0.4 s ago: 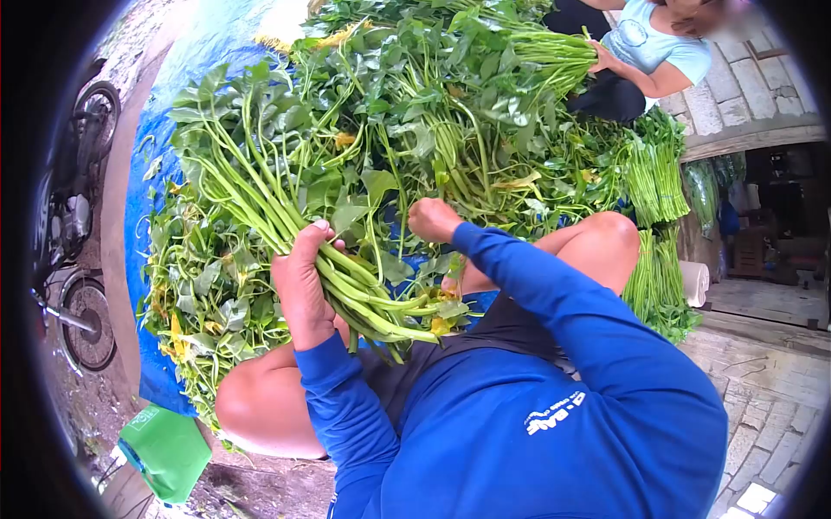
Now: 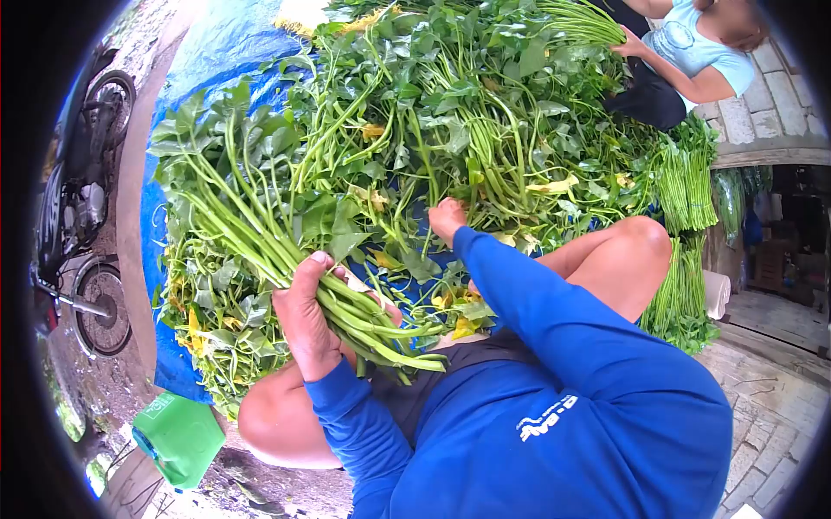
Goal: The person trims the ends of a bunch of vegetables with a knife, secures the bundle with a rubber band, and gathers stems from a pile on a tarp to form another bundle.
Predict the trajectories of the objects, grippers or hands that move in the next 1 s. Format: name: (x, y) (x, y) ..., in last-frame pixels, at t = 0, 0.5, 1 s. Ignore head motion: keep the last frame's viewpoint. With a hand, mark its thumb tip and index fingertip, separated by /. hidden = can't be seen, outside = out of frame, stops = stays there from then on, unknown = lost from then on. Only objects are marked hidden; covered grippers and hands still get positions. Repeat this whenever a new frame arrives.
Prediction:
bunch of water spinach: (266, 247) (350, 211) (364, 216)
single water spinach stem: (426, 158) (514, 124) (476, 48)
left hand: (314, 254)/(325, 259) (381, 221)/(384, 224) (396, 219)/(398, 220)
right hand: (429, 211)/(435, 209) (560, 151)/(552, 146) (525, 106)/(521, 96)

